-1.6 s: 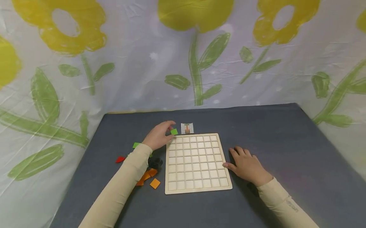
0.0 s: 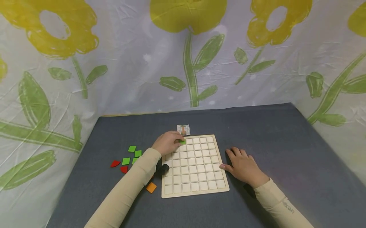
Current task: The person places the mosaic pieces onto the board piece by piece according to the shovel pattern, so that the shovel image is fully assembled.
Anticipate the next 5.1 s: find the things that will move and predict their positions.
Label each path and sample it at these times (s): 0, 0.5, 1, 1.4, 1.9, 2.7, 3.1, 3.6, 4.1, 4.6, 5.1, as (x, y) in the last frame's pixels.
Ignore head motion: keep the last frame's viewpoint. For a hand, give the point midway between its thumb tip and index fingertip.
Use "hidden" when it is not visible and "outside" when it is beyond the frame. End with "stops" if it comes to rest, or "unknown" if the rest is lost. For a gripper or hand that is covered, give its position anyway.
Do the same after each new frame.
green square tile: (132, 149) (132, 149) (132, 148) (132, 148) (131, 147) (132, 148) (135, 144) (141, 141) (147, 139) (166, 134) (179, 134)
left hand: (179, 142) (173, 138) (150, 140) (137, 140) (134, 143) (132, 146) (135, 142) (141, 140) (147, 138) (165, 133) (178, 134)

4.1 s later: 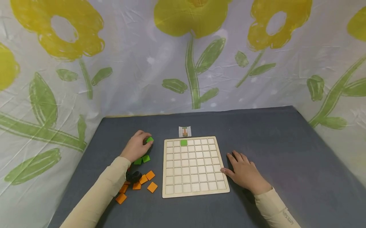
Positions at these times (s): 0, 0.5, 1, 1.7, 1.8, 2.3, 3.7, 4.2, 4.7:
green square tile: (149, 139) (168, 135) (181, 135) (190, 140) stops
left hand: (149, 138) (167, 134) (179, 135) (189, 140) (189, 141) (190, 141) (185, 140) (156, 143) (133, 150)

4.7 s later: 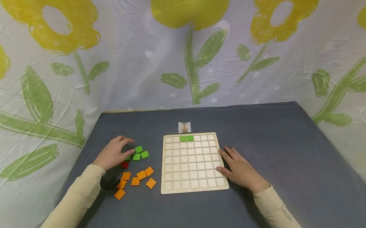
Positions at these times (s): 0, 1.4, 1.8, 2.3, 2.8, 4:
green square tile: (128, 158) (129, 156) (129, 156) (134, 149) (157, 135) (196, 138)
left hand: (131, 146) (129, 156) (131, 156) (134, 149) (157, 136) (195, 138)

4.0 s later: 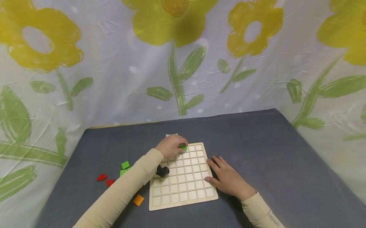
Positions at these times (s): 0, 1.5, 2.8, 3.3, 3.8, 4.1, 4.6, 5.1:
orange square tile: (107, 202) (107, 202) (107, 202) (107, 200) (107, 195) (117, 187) (146, 168) (168, 157)
left hand: (182, 148) (167, 150) (112, 196) (111, 196) (109, 196) (120, 187) (146, 168) (167, 157)

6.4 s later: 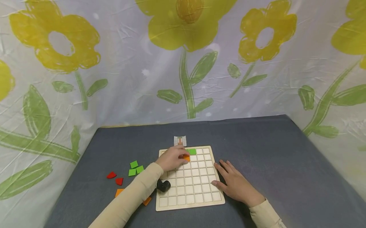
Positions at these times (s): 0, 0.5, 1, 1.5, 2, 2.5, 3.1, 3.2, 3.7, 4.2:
orange square tile: (144, 186) (144, 186) (144, 186) (144, 186) (144, 186) (144, 186) (148, 180) (151, 179) (169, 166) (183, 165)
left hand: (185, 158) (184, 159) (172, 161) (147, 174) (143, 186) (144, 187) (149, 181) (152, 178) (168, 166) (181, 164)

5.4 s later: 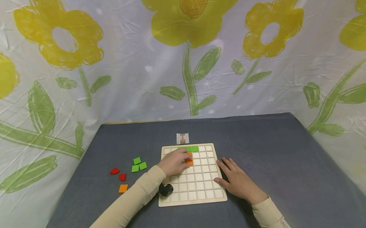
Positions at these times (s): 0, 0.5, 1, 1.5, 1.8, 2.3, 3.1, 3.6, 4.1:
orange square tile: (149, 196) (149, 196) (149, 196) (149, 196) (149, 196) (149, 195) (176, 168) (187, 166) (190, 169)
left hand: (187, 162) (187, 162) (166, 169) (151, 190) (150, 196) (150, 196) (176, 167) (187, 168) (189, 169)

